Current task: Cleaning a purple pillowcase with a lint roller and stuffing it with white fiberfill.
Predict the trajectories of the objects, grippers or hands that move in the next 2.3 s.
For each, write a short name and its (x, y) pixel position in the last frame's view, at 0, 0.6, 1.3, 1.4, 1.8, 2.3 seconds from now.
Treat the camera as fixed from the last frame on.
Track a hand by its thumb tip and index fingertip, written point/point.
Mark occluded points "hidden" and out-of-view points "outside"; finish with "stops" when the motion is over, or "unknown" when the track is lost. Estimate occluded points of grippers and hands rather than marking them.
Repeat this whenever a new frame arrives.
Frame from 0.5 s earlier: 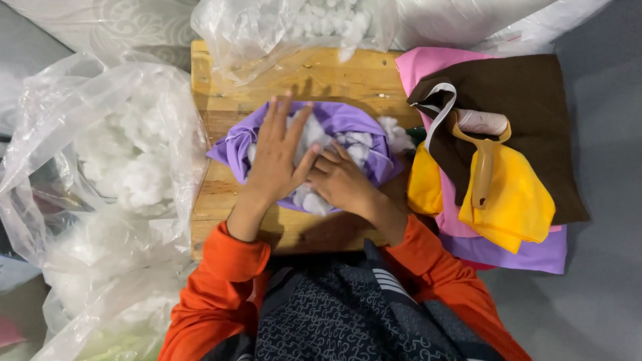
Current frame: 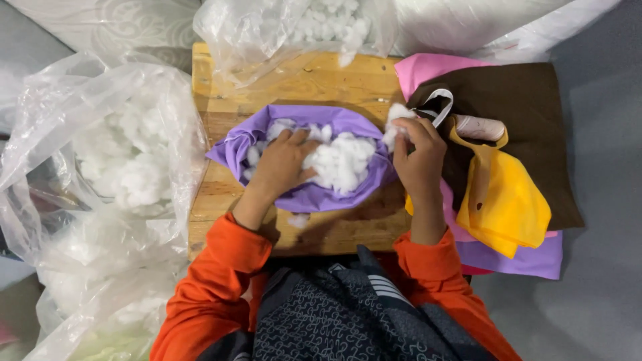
purple pillowcase: (303, 157) (310, 149) (319, 149) (320, 148) (312, 158) (319, 158)
left hand: (315, 176)/(319, 147) (306, 158)/(302, 129) (247, 125)/(237, 109) (247, 130)/(247, 115) (234, 140)/(245, 143) (179, 145)/(196, 129)
right hand: (393, 138)/(383, 128) (343, 158)/(333, 144) (314, 181)/(307, 181) (335, 159)/(324, 152) (382, 145)/(388, 135) (459, 138)/(451, 141)

